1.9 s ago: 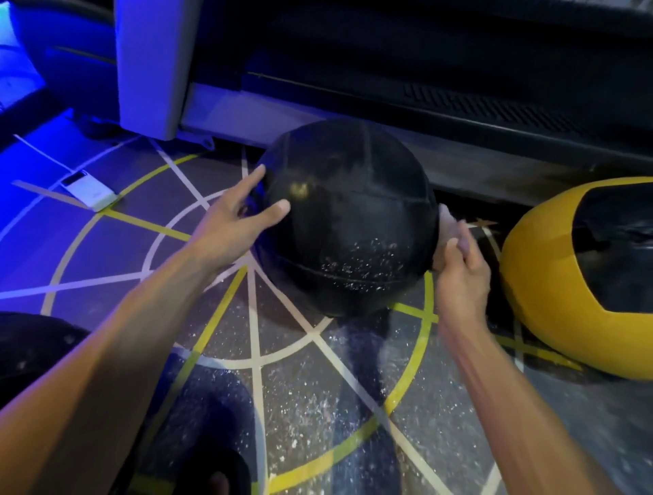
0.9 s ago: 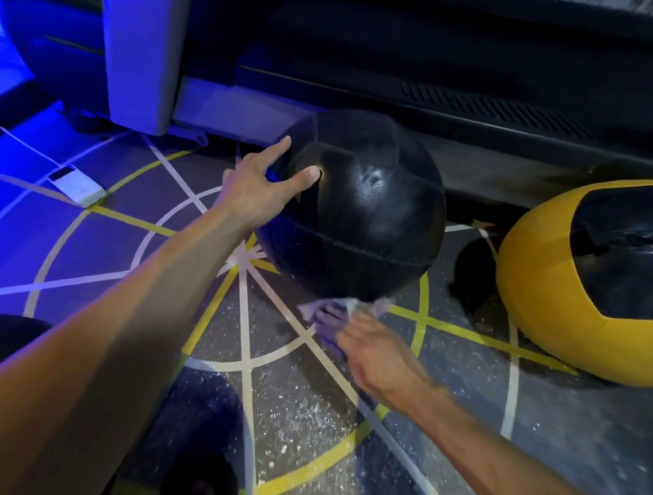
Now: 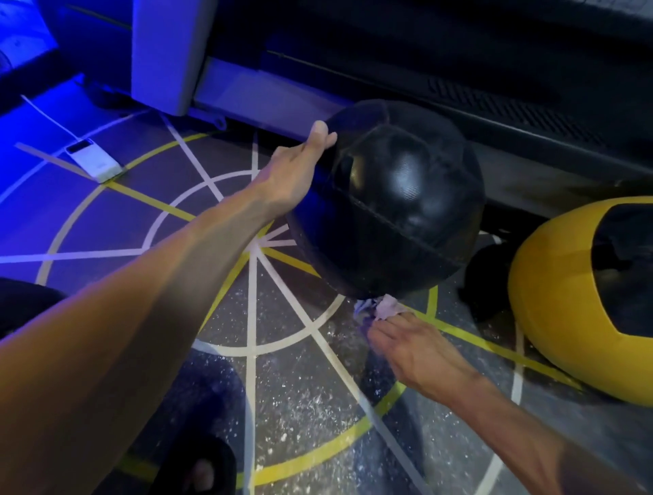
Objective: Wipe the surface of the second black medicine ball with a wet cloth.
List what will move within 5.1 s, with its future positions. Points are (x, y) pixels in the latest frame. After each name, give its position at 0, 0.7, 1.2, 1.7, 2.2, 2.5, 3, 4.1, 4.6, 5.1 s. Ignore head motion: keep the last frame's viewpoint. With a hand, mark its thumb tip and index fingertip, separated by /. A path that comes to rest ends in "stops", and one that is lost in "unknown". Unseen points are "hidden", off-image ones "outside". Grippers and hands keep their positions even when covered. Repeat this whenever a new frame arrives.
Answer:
black medicine ball: (386, 199) (377, 195) (320, 206) (299, 214) (269, 231) (248, 238) (252, 203) hidden hidden hidden
pale pink wet cloth: (375, 309) (411, 218) (417, 239) (385, 290) (348, 315) (335, 310) (354, 285) hidden hidden hidden
left hand: (322, 121)/(338, 137) (371, 188)/(364, 133) (260, 223)/(241, 172) (224, 236)/(201, 195) (266, 183)/(250, 146) (216, 179)/(204, 149) (207, 119)/(195, 102) unknown
right hand: (387, 353)/(370, 342) (371, 262)/(374, 219) (395, 252)/(411, 225) (370, 305)/(355, 314) (365, 321)/(356, 322) (351, 300)/(339, 290) (362, 271)/(353, 260) unknown

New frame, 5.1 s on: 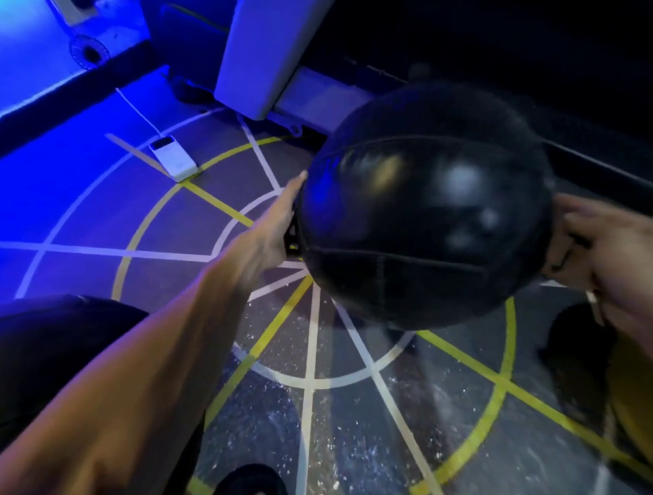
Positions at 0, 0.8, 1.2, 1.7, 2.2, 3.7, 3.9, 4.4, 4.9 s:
black medicine ball: hidden (403, 215) (390, 230) (401, 255) (394, 271) (409, 353) (421, 359) (398, 345) (363, 337)
pale pink wet cloth: hidden (454, 226) (517, 225) (528, 224) (487, 185) (400, 214) (381, 214) (365, 322) (387, 201)

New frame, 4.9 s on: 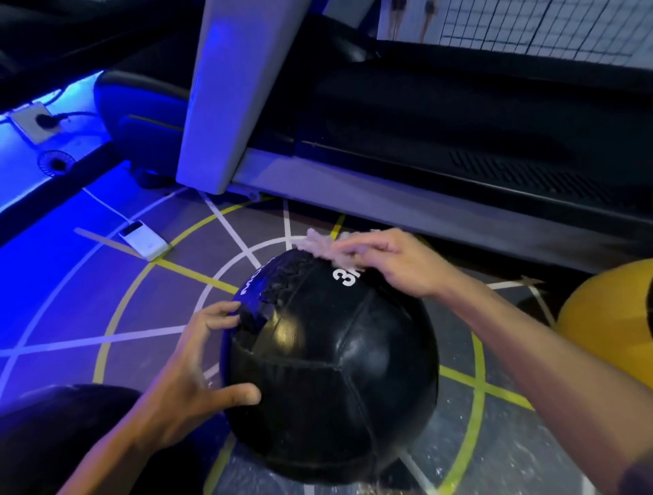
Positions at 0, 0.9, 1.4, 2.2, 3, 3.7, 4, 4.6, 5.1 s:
black medicine ball: (330, 362) (311, 291) (319, 276) (327, 285) (311, 284) (281, 299) (261, 307) (269, 315) (280, 324)
pale pink wet cloth: (329, 247) (409, 331) (425, 276) (364, 422) (403, 264) (358, 313) (360, 276) (318, 220) (314, 211)
left hand: (259, 396)/(244, 317) (271, 289)/(244, 246) (236, 244)/(246, 248) (269, 235)/(255, 223) (247, 243)/(238, 230) (276, 264)/(255, 220) (232, 291)/(216, 236) (241, 310)/(220, 248) (270, 338)/(241, 265)
right hand: (353, 256)/(331, 256) (411, 332)/(402, 326) (425, 288)/(414, 293) (386, 421)/(369, 396) (403, 282)/(397, 261) (363, 327)/(352, 336) (358, 293)/(354, 274) (327, 236)/(313, 232) (319, 232)/(306, 237)

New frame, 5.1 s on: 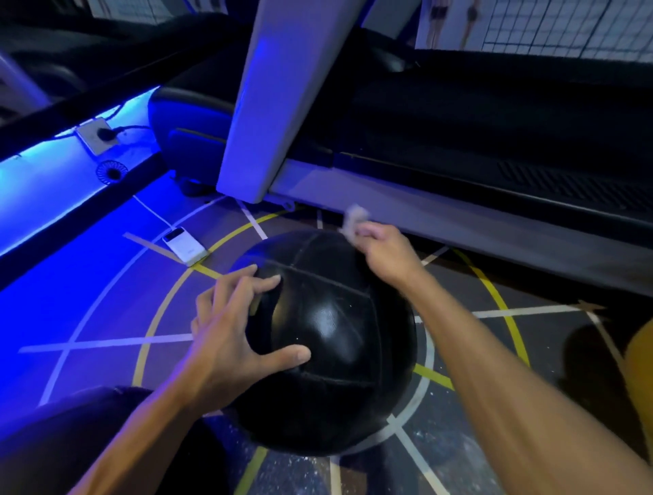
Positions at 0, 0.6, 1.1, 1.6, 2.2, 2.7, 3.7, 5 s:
black medicine ball: (318, 342) (321, 336) (331, 330) (341, 330) (359, 325) (383, 309) (427, 300) (424, 300)
pale pink wet cloth: (355, 225) (413, 240) (417, 270) (370, 283) (478, 339) (490, 289) (420, 272) (506, 386)
left hand: (311, 359)/(283, 279) (278, 330)/(274, 279) (296, 324)/(260, 260) (316, 309)/(280, 257) (261, 292)/(287, 329) (340, 295)/(318, 262) (356, 237)/(388, 252) (382, 309)/(360, 269)
right hand: (359, 246)/(346, 251) (443, 270)/(411, 255) (406, 271)/(399, 249) (359, 337)/(342, 299) (471, 331)/(460, 333) (478, 306)/(479, 277) (404, 327)/(397, 286) (521, 370)/(504, 362)

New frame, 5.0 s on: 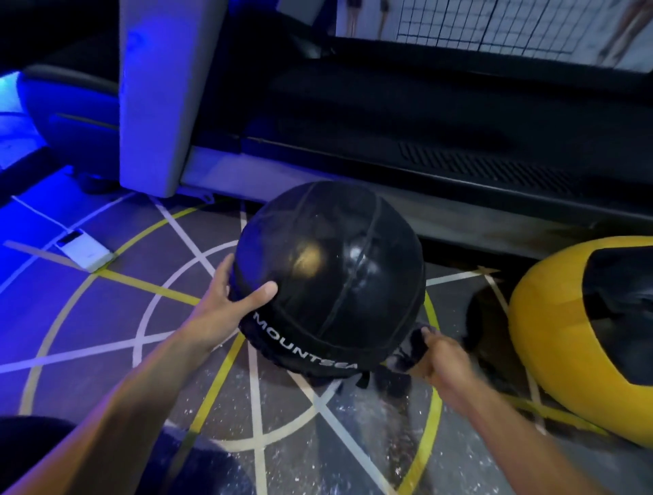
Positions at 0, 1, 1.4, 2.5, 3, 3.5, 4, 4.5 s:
black medicine ball: (329, 279) (337, 299) (337, 302) (345, 305) (353, 300) (334, 302) (332, 301) (340, 290)
pale pink wet cloth: (410, 349) (377, 203) (296, 207) (255, 291) (262, 273) (300, 269) (319, 261) (348, 228)
left hand: (279, 291)/(259, 254) (306, 341)/(249, 280) (311, 347)/(252, 281) (320, 362)/(275, 305) (300, 371)/(295, 328) (269, 372)/(272, 335) (241, 271)/(240, 241) (310, 311)/(294, 250)
right hand: (423, 333)/(407, 328) (365, 237)/(359, 248) (290, 246)/(283, 250) (279, 299)/(263, 303) (273, 295)/(259, 306) (339, 281)/(307, 267) (346, 251)/(320, 233) (332, 292)/(308, 276)

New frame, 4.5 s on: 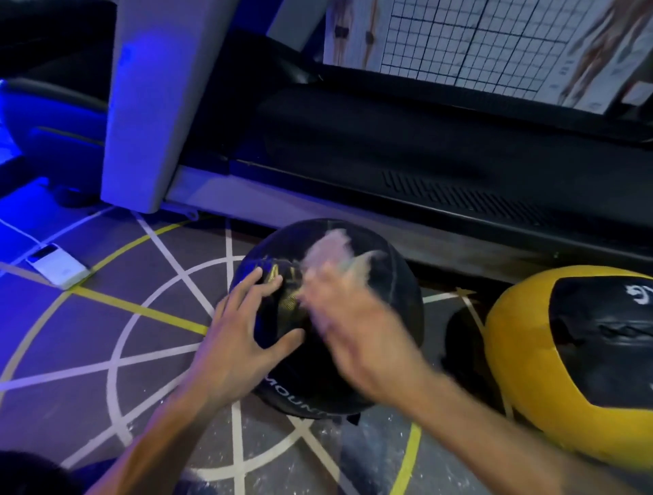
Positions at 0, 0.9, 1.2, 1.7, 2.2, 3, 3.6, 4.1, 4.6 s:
black medicine ball: (326, 318) (289, 329) (269, 365) (256, 362) (246, 345) (269, 315) (289, 307) (296, 305) (365, 303)
pale pink wet cloth: (336, 259) (354, 258) (267, 294) (323, 257) (306, 296) (342, 399) (265, 421) (393, 351) (481, 359)
left hand: (298, 339)/(282, 277) (252, 298)/(245, 250) (241, 346)/(230, 289) (216, 334)/(204, 281) (227, 292)/(216, 254) (268, 241)/(251, 222) (245, 264)/(232, 239) (202, 323)/(221, 320) (261, 300)/(273, 293)
right hand: (319, 321)/(296, 305) (343, 297)/(338, 267) (268, 343)/(251, 307) (323, 265)/(319, 280) (310, 336)/(303, 308) (314, 424)/(329, 389) (266, 460)/(251, 430) (384, 353)/(375, 341) (472, 359)/(453, 369)

